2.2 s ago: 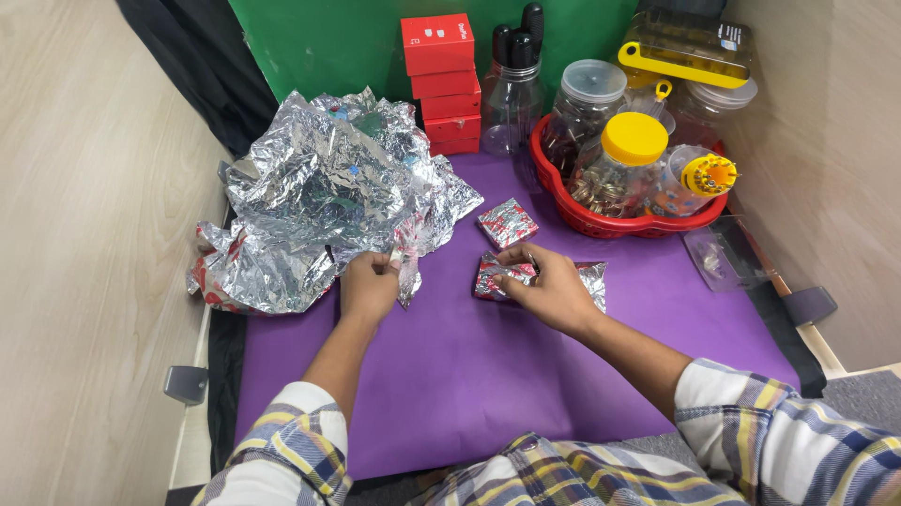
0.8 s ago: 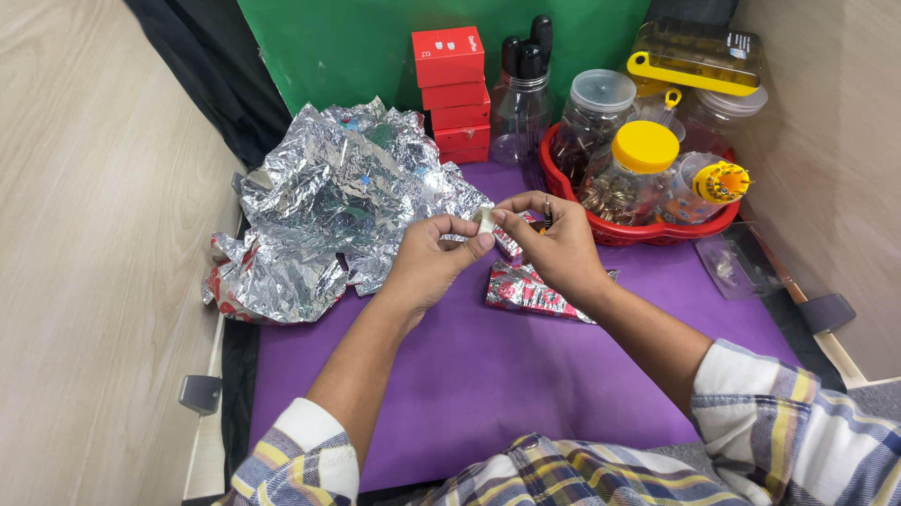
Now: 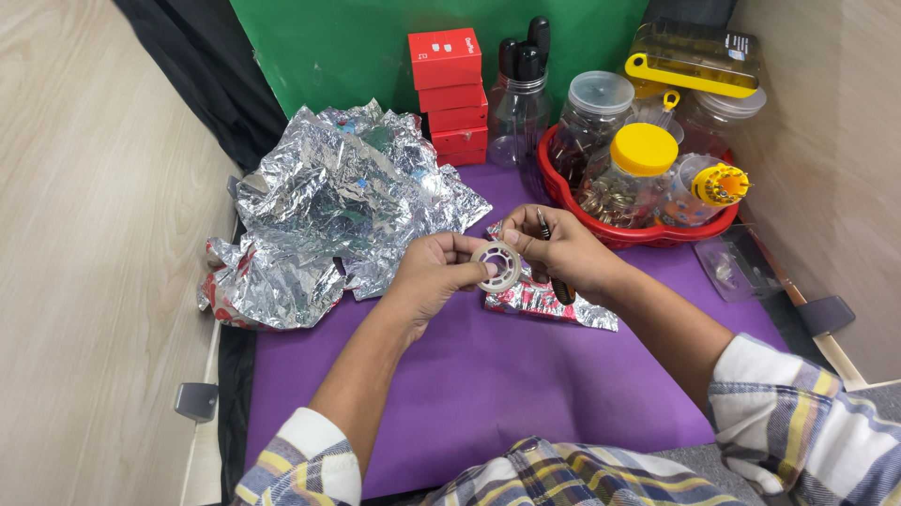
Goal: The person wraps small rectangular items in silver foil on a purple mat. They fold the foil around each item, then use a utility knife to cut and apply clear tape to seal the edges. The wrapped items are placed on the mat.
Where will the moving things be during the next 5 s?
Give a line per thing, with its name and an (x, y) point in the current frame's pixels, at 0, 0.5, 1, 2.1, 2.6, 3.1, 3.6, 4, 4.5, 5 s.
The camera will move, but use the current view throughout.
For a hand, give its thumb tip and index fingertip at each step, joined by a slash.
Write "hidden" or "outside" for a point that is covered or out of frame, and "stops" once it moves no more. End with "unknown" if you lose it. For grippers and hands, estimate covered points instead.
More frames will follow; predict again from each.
roll of clear tape: (496, 266) (507, 281) (504, 277) (491, 280) (500, 280) (510, 258) (504, 260) (511, 257) (514, 259) (516, 264)
black and orange utility knife: (555, 261) (553, 285) (531, 253) (535, 305) (538, 308) (535, 292) (524, 252) (521, 240) (517, 228) (528, 232)
left hand: (491, 268)/(489, 253) (505, 285)/(500, 266) (508, 255)/(502, 248) (457, 207)/(464, 218) (473, 203)/(476, 209) (475, 204)/(474, 206) (476, 189)/(477, 193) (484, 187)/(485, 191) (501, 194)/(501, 193) (514, 206)/(516, 213)
right hand: (504, 234)/(504, 240) (512, 243)/(511, 248) (507, 239)/(512, 239) (498, 291)/(503, 277) (505, 291)/(515, 273) (507, 263)/(502, 236) (505, 250)/(502, 232) (510, 244)/(507, 231) (513, 234)/(510, 231) (520, 236)/(514, 242)

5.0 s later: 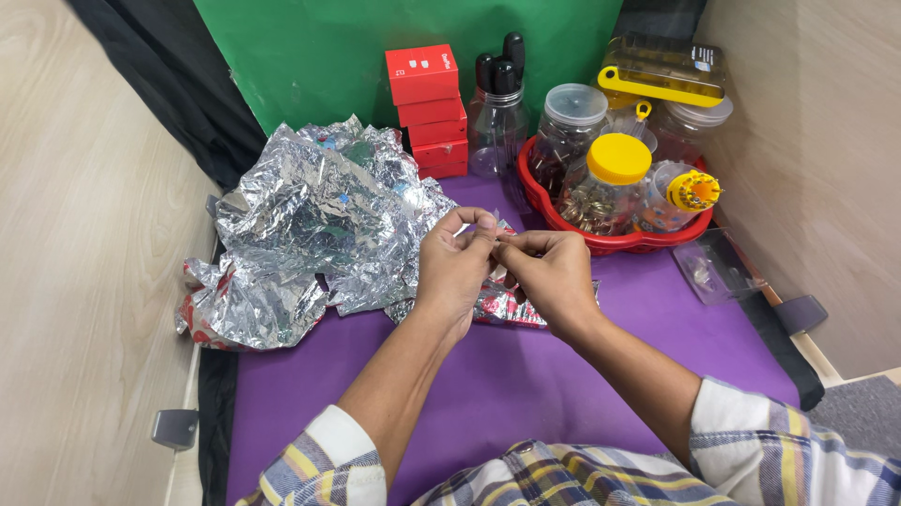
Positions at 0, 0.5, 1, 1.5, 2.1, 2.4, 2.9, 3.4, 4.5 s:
roll of clear tape: (497, 274) (500, 279) (502, 283) (437, 296) (380, 307) (404, 305) (462, 302) stops
black and orange utility knife: (508, 242) (524, 253) (560, 260) (567, 247) (559, 279) (546, 286) (553, 289) (568, 292) (587, 306)
long item wrapped in silver and red foil: (527, 305) (527, 305) (527, 305) (527, 305) (524, 298) (528, 293) (529, 292) (542, 292) (529, 301)
strip of clear tape: hidden (500, 222) (505, 210) (513, 219) (524, 228) (523, 243) (525, 245) (537, 244) (544, 288)
left hand: (492, 217)/(495, 223) (486, 215)/(489, 219) (489, 196)/(493, 208) (503, 222)/(489, 228) (456, 296)/(442, 273) (442, 321)/(448, 283) (460, 288)/(440, 283) (521, 326)/(528, 295) (523, 322)/(520, 310)
right hand: (499, 246)/(494, 252) (518, 232)/(510, 242) (528, 212)/(518, 225) (533, 204)/(540, 213) (527, 302)/(538, 229) (522, 320)/(536, 241) (523, 323)/(539, 245) (551, 325)/(552, 248) (557, 290)/(556, 283)

